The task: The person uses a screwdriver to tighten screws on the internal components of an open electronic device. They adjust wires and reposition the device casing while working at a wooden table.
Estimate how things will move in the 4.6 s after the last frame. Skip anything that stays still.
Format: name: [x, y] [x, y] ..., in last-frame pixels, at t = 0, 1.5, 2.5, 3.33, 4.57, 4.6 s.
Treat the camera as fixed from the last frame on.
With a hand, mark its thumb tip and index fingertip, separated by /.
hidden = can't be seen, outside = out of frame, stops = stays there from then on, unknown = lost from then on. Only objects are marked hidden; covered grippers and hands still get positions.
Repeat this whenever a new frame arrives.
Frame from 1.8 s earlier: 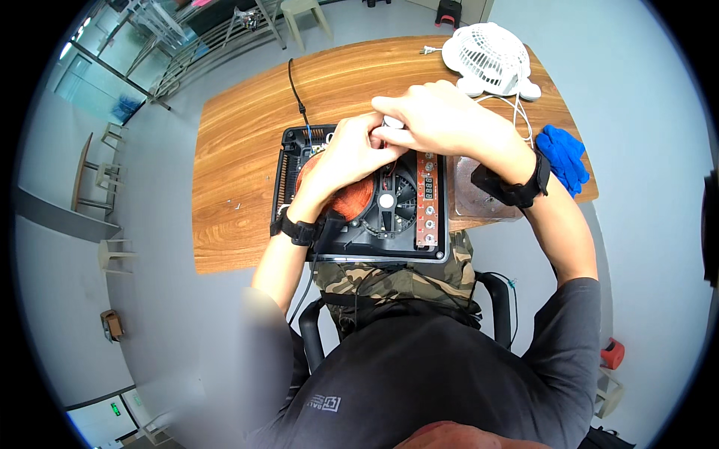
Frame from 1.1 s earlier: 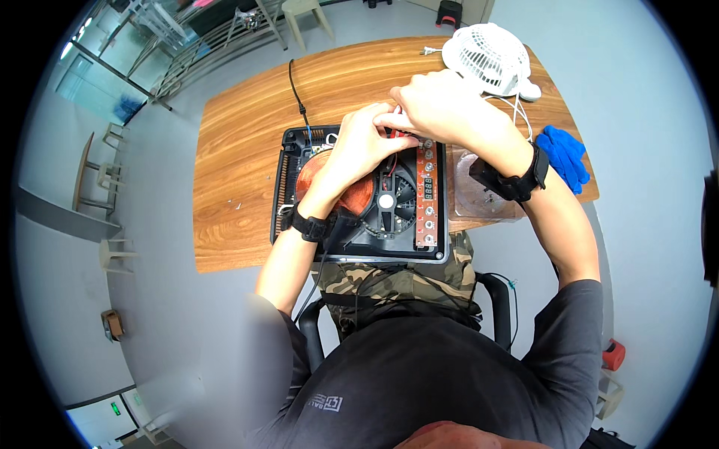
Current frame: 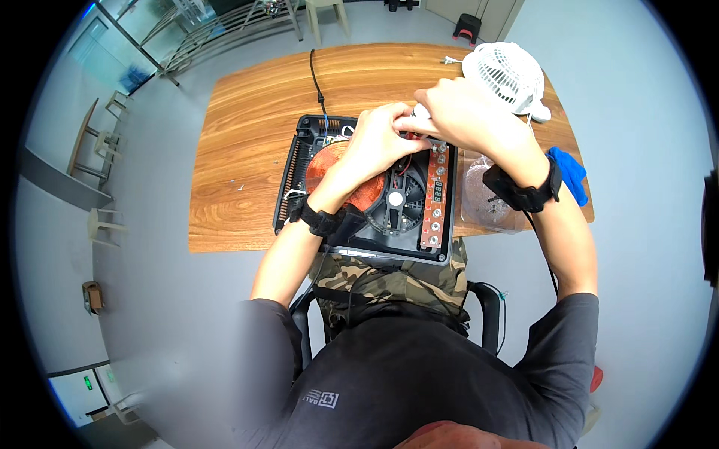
red and white screwdriver: [419, 114] [418, 117] [417, 118] [428, 120] [453, 139] [454, 137]
left hand: [423, 141]/[412, 121] [420, 144]/[411, 126] [422, 148]/[413, 125] [393, 169]/[391, 158] [283, 183]/[278, 174] [280, 185]/[274, 175]
right hand: [410, 124]/[424, 106] [404, 121]/[433, 112] [402, 122]/[421, 107] [424, 109]/[444, 96] [454, 114]/[465, 112] [458, 109]/[467, 107]

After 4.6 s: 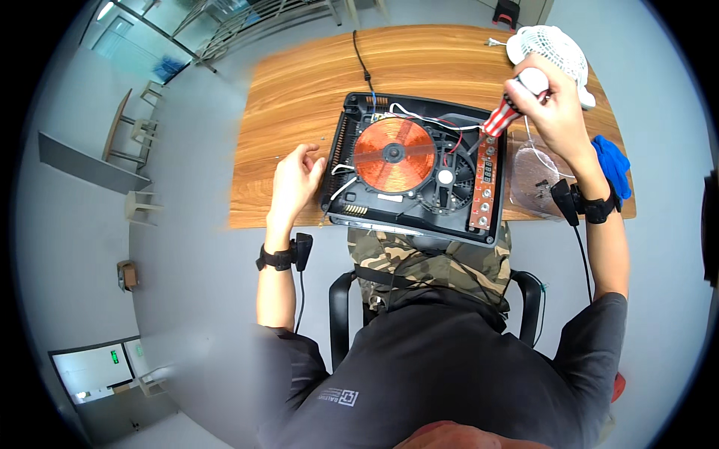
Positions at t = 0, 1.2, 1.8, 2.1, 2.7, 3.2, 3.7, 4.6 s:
red and white screwdriver: [504, 113] [521, 188] [518, 193] [533, 210] [548, 153] [465, 77] [457, 86] [501, 89]
clear plastic screw tray: [539, 180] [539, 180] [550, 173] [544, 175] [548, 118] [461, 61] [455, 71] [448, 75]
left hand: [326, 161]/[319, 152] [328, 175]/[322, 183] [325, 177]/[319, 187] [324, 176]/[317, 187] [328, 179]/[322, 190] [332, 186]/[327, 196] [331, 186]/[325, 194] [329, 181]/[323, 190]
right hand: [507, 85]/[515, 84] [509, 191]/[520, 190] [512, 203]/[521, 189] [535, 220]/[540, 206] [552, 158]/[556, 148] [473, 82]/[472, 74] [466, 91]/[464, 82] [494, 99]/[497, 83]

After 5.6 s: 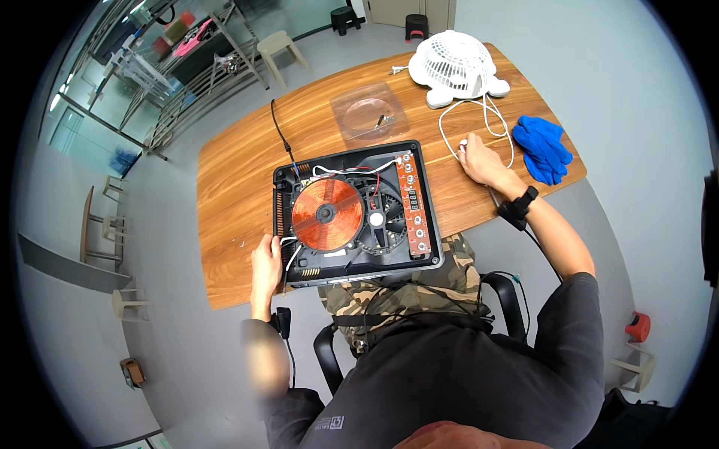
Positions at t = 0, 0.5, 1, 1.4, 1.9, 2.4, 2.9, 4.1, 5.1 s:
red and white screwdriver: [464, 148] [461, 147] [469, 149] [472, 160] stops
induction cooker base with copper coil: [354, 213] [354, 213] [354, 213] [354, 213] [357, 214] [363, 211] [364, 211] [371, 211] [361, 212]
black power cord: [283, 138] [283, 138] [283, 138] [283, 138] [283, 138] [283, 138] [283, 138] [229, 163] [228, 184]
left hand: [276, 236]/[274, 246] [275, 237]/[274, 246] [275, 237]/[274, 247] [277, 237]/[277, 245] [282, 238]/[281, 250] [286, 240]/[287, 247] [284, 234]/[285, 243] [260, 177]/[265, 166] [257, 199]/[261, 189]
right hand: [459, 152]/[468, 145] [456, 150]/[465, 143] [458, 149]/[474, 141] [442, 173]/[454, 183] [432, 187]/[431, 191] [440, 178]/[431, 183] [443, 184]/[436, 172] [441, 189]/[435, 175] [309, 189]/[299, 181]

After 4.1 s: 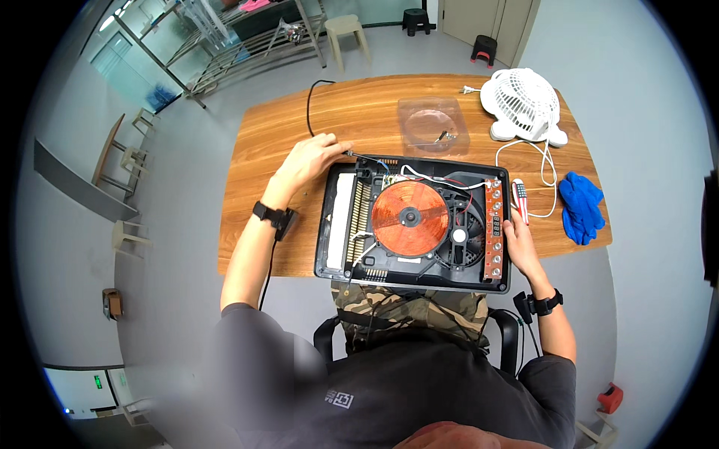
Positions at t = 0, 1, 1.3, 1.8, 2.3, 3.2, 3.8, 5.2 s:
black induction cooker top cover: [339, 222] [339, 222] [339, 222] [339, 222] [339, 222] [339, 222] [339, 222] [342, 239]
black power cord: [311, 130] [298, 151] [301, 156] [305, 156] [305, 156] [320, 145] stops
left hand: [339, 156]/[347, 146] [324, 176]/[331, 168] [328, 179]/[331, 171] [335, 177]/[337, 170] [333, 179]/[336, 170] [308, 219]/[302, 220] [315, 256]/[310, 258] [367, 293]/[378, 277]
right hand: [505, 222]/[502, 207] [393, 185]/[382, 173] [388, 189]/[376, 177] [383, 185]/[378, 179] [378, 185]/[376, 179] [532, 212]/[535, 210] [502, 228]/[497, 235] [501, 223]/[485, 226]

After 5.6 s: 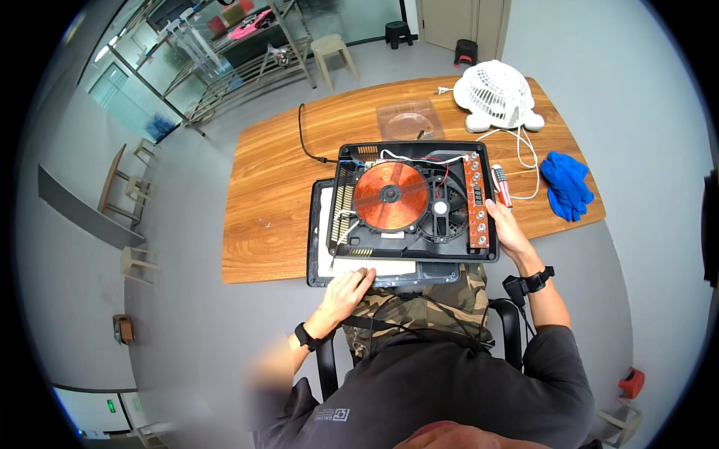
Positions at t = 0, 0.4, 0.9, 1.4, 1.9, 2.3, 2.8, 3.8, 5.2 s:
induction cooker base with copper coil: [415, 201] [413, 201] [414, 201] [415, 201] [418, 199] [443, 151] stops
black induction cooker top cover: [376, 266] [367, 278] [346, 317] [366, 316] [391, 276] [414, 208] [401, 208] [398, 205] [382, 244]
left hand: [363, 287]/[372, 270] [341, 321]/[350, 309] [295, 360]/[306, 350] [260, 348]/[277, 333] [295, 288]/[289, 271] [341, 192]/[328, 168] [351, 152]/[360, 129] [292, 153]/[286, 121] [277, 243]/[273, 236]
right hand: [488, 200]/[472, 208] [487, 198]/[471, 205] [484, 200]/[469, 206] [478, 203]/[464, 212] [487, 198]/[485, 206] [502, 247]/[486, 219] [492, 211]/[475, 216] [489, 193]/[469, 201] [477, 256]/[460, 237]

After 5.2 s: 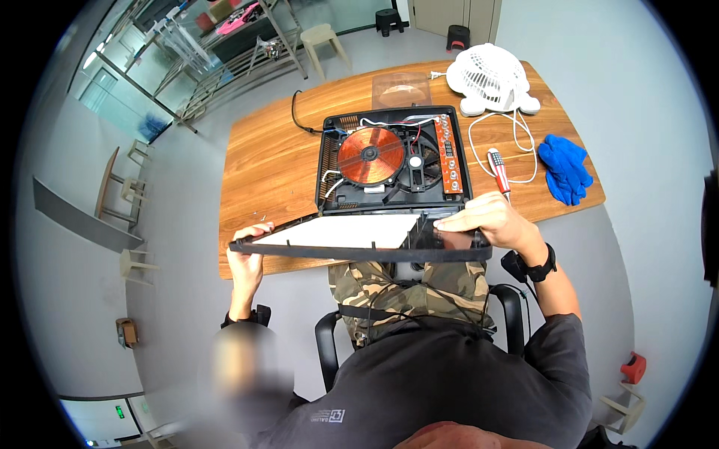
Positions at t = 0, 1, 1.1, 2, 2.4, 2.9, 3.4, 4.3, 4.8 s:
induction cooker base with copper coil: [393, 161] [393, 154] [394, 155] [391, 151] [390, 142] [390, 148] [385, 148] [385, 147] [378, 143]
black induction cooker top cover: [365, 235] [373, 261] [374, 261] [374, 260] [383, 242] [388, 232] [365, 245] [326, 203] [326, 203]
left hand: [265, 238]/[261, 232] [291, 276]/[285, 272] [291, 277]/[286, 272] [293, 278]/[289, 274] [301, 262]/[303, 255] [314, 239]/[318, 231] [317, 225]/[324, 211] [282, 128]/[284, 135] [301, 115]/[293, 131]
right hand: [461, 244]/[442, 226] [449, 136]/[460, 142] [447, 137]/[458, 145] [463, 127]/[451, 139] [474, 114]/[460, 126] [481, 121]/[467, 133] [489, 123]/[474, 132] [491, 122]/[479, 129] [489, 116]/[478, 126]

